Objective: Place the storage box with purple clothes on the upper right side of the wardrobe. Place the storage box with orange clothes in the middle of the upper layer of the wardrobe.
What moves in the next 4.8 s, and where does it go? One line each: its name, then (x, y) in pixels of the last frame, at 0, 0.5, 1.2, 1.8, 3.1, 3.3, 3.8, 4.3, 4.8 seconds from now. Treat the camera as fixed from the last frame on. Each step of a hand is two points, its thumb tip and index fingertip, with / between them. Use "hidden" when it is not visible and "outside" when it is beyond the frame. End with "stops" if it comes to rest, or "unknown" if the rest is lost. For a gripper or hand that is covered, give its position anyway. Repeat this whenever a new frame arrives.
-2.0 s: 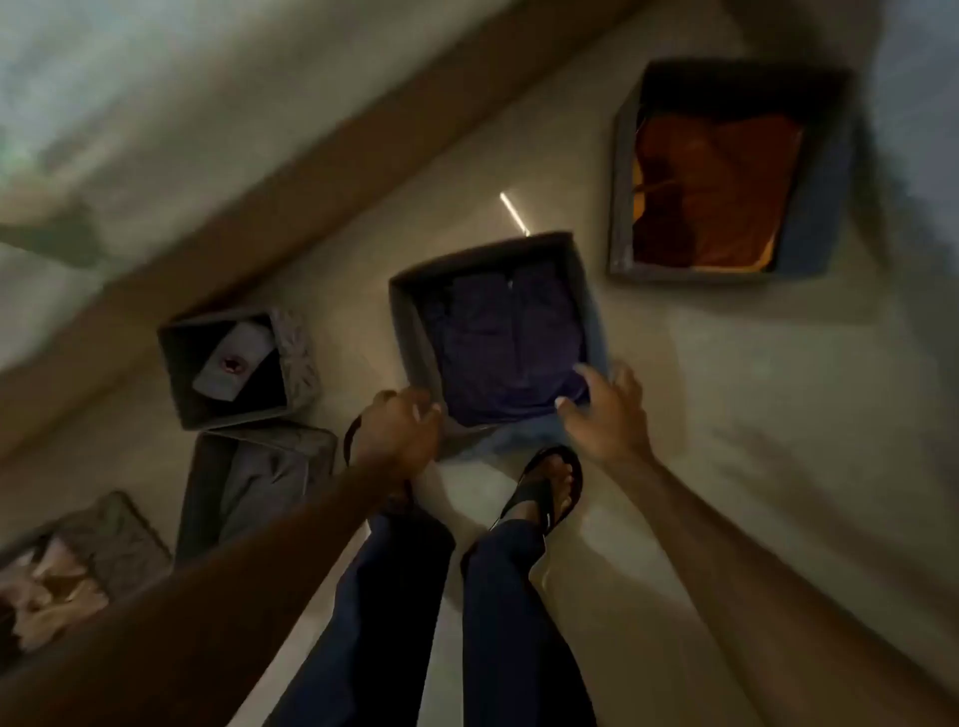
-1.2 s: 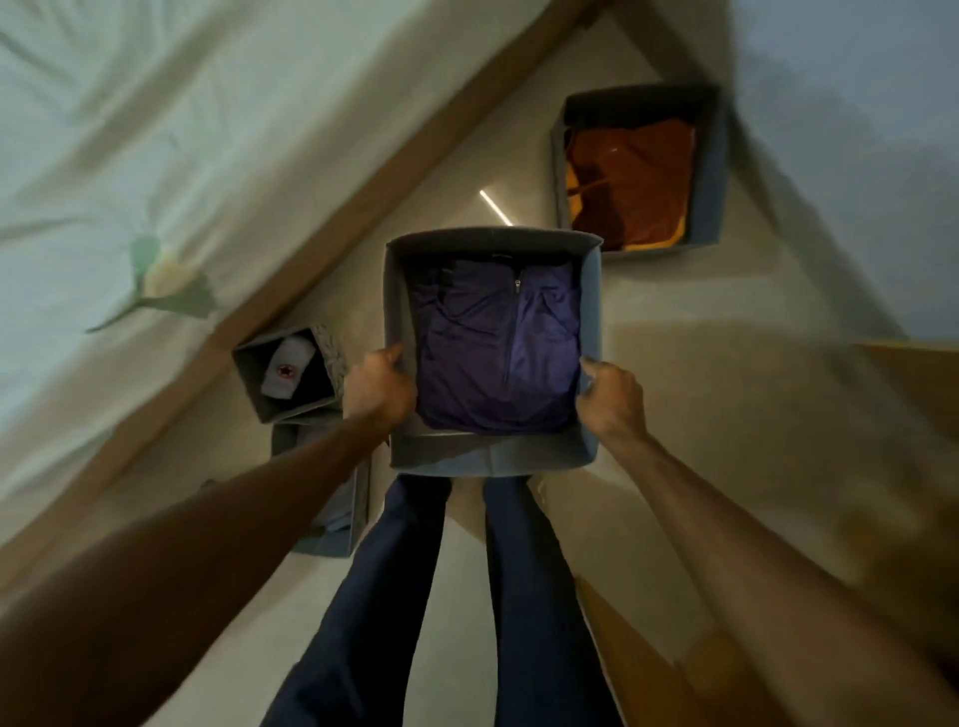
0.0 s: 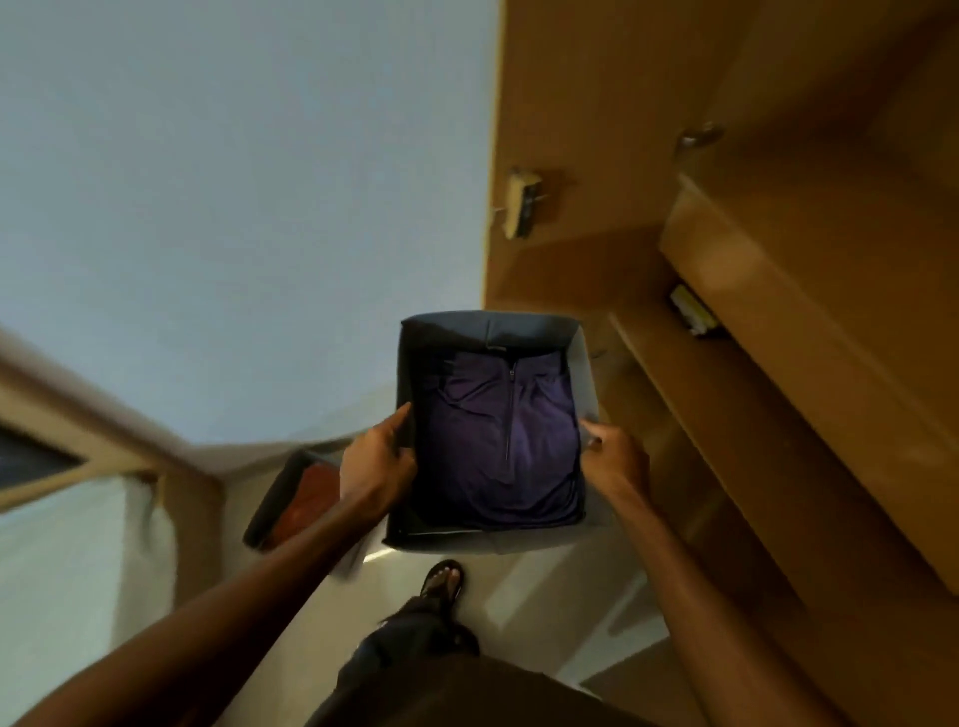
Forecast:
storage box with purple clothes: (496, 432) (732, 295) outside outside outside outside outside outside outside
left hand: (402, 455)/(409, 400) (632, 257)/(658, 226) (926, 221)/outside outside outside outside outside (905, 272)/(901, 267) (601, 282)/(597, 276)
right hand: (597, 447)/(585, 416) (851, 368)/(850, 341) outside outside outside outside outside (955, 312)/outside (660, 293)/(684, 262)

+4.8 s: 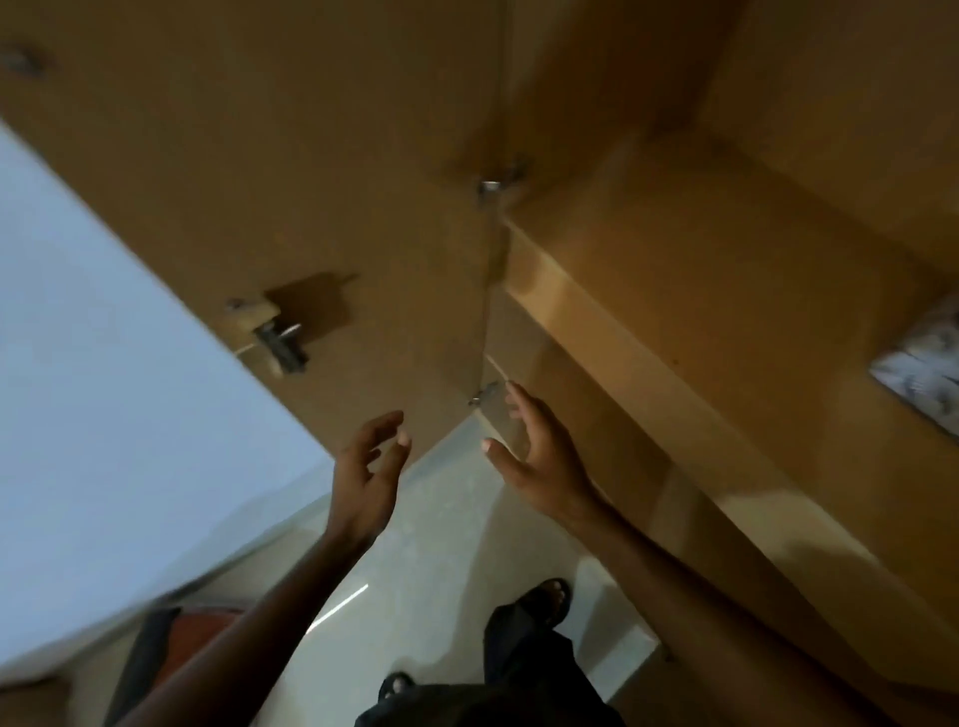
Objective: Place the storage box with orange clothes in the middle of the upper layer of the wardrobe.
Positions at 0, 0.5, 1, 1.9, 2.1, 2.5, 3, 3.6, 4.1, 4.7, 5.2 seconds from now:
storage box with orange clothes: (183, 652) (183, 652) (183, 652) (174, 697) (174, 710) (180, 724) (189, 725) outside (150, 716) (491, 485) (650, 310)
left hand: (406, 435)/(406, 414) outside outside outside outside outside outside outside outside (368, 458)/(383, 407) (554, 245)/(580, 218)
right hand: (485, 438)/(511, 378) (73, 652)/(69, 568) (29, 712)/(6, 675) (248, 659)/(248, 648) (230, 663)/(228, 649) (228, 664)/(232, 659) (233, 649)/(205, 650) (205, 661)/(172, 640) (313, 657)/(297, 598) (650, 506)/(651, 446) (782, 366)/(796, 325)

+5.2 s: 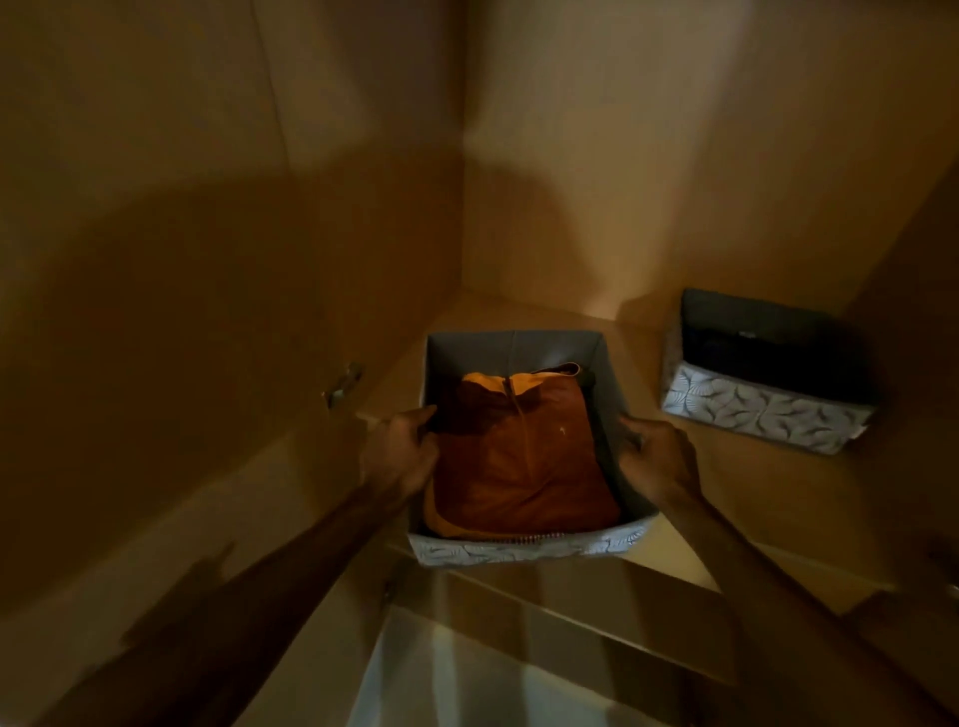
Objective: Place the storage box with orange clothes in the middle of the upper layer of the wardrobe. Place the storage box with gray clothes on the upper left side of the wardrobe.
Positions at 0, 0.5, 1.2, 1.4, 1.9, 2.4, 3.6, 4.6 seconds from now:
storage box with orange clothes: (524, 450) (561, 388) (577, 340) (577, 339) (588, 332) (598, 313) (585, 321) hidden
left hand: (424, 431)/(433, 400) (499, 360)/(504, 341) (508, 377)/(507, 335) (504, 417)/(507, 350) (509, 425)/(524, 342) (537, 399)/(540, 314) (444, 518)/(437, 503) unknown
right hand: (624, 444)/(614, 411) (643, 401)/(633, 395) (625, 396)/(632, 352) (621, 425)/(634, 363) (648, 418)/(648, 352) (616, 380)/(646, 325) (495, 519)/(512, 474) unknown

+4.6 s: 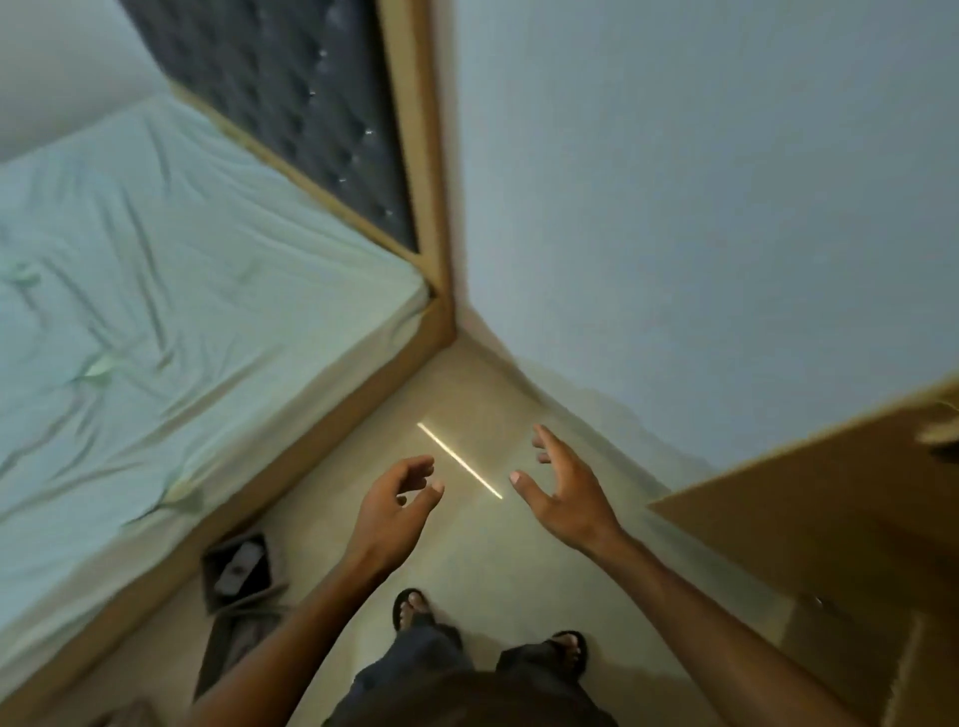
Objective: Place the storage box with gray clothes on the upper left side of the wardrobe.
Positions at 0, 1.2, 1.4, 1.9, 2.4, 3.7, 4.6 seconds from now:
storage box with gray clothes: (235, 645) (235, 645) (235, 645) (231, 682) (197, 717) (291, 527) (918, 638)
left hand: (437, 483)/(434, 457) outside outside (240, 722)/outside outside (184, 560)/(220, 527) (757, 568)/(795, 570)
right hand: (513, 470)/(538, 421) (84, 669)/(79, 637) (154, 677)/(155, 648) (265, 641)/(267, 625) (246, 640)/(246, 643) (413, 548)/(413, 522) outside

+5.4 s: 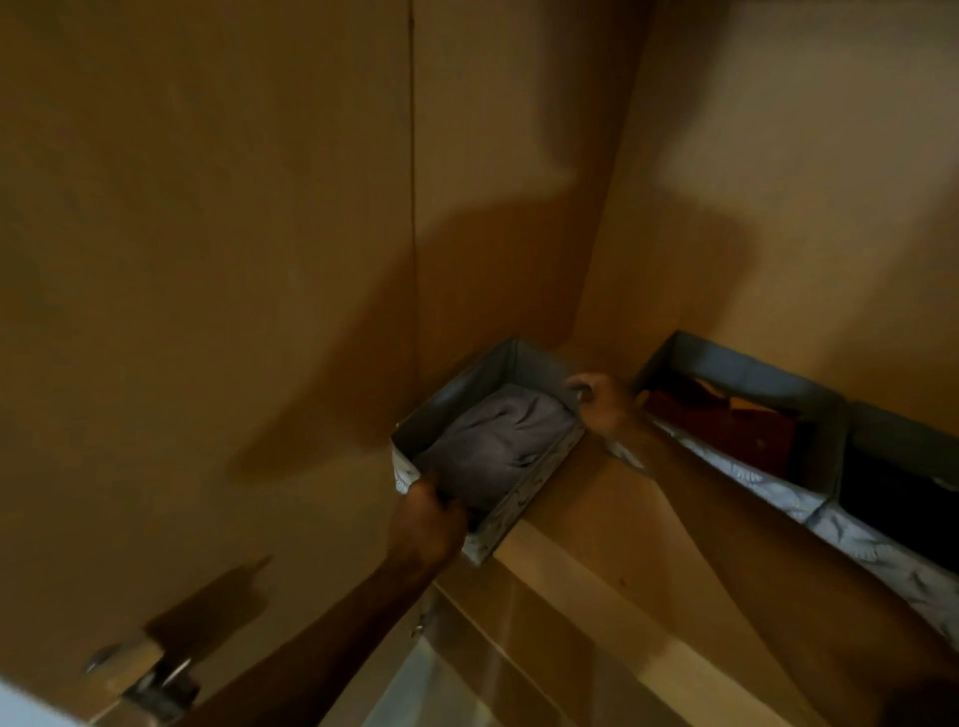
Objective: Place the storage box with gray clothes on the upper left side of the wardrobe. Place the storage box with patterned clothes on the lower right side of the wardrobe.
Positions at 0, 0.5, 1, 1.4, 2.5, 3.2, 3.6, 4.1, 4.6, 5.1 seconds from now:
storage box with gray clothes: (489, 447) (559, 387) (563, 370) (567, 360) (578, 335) (554, 389) hidden hidden hidden hidden
left hand: (464, 496)/(463, 474) (498, 431)/(501, 389) (511, 414)/(519, 366) (531, 397)/(530, 353) (520, 404)/(512, 382) outside/(323, 723) outside unknown
right hand: (584, 401)/(570, 387) (551, 425)/(553, 400) (566, 416)/(580, 401) (573, 395)/(588, 392) (568, 391)/(572, 388) (426, 651)/(416, 631) outside unknown

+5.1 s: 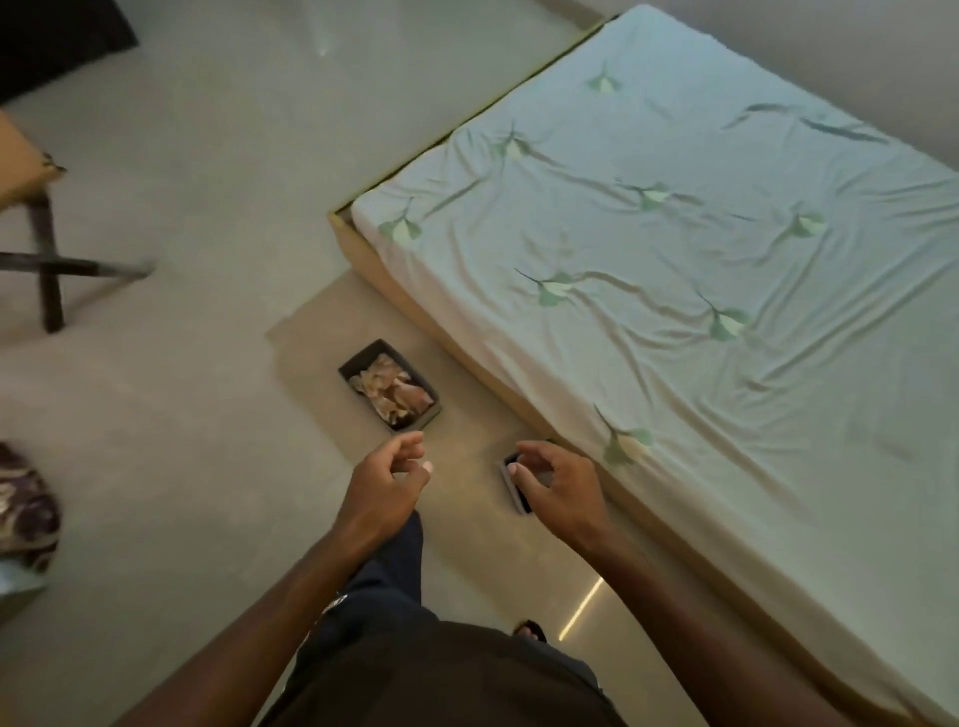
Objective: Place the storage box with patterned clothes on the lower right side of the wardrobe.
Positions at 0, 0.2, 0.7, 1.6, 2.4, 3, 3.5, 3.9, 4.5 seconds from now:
storage box with patterned clothes: (390, 385) (390, 385) (390, 385) (378, 398) (376, 415) (365, 434) (362, 597) outside outside
left hand: (428, 463)/(425, 433) (364, 394)/(361, 373) (352, 379)/(345, 378) (361, 432)/(341, 430) (365, 441)/(350, 448) (363, 471)/(361, 483) (409, 663)/(409, 676) outside outside
right hand: (511, 465)/(515, 444) (438, 385)/(446, 374) (397, 347)/(400, 347) (398, 393)/(402, 391) (403, 384)/(404, 385) (385, 380)/(383, 386) (332, 507)/(343, 505) outside outside

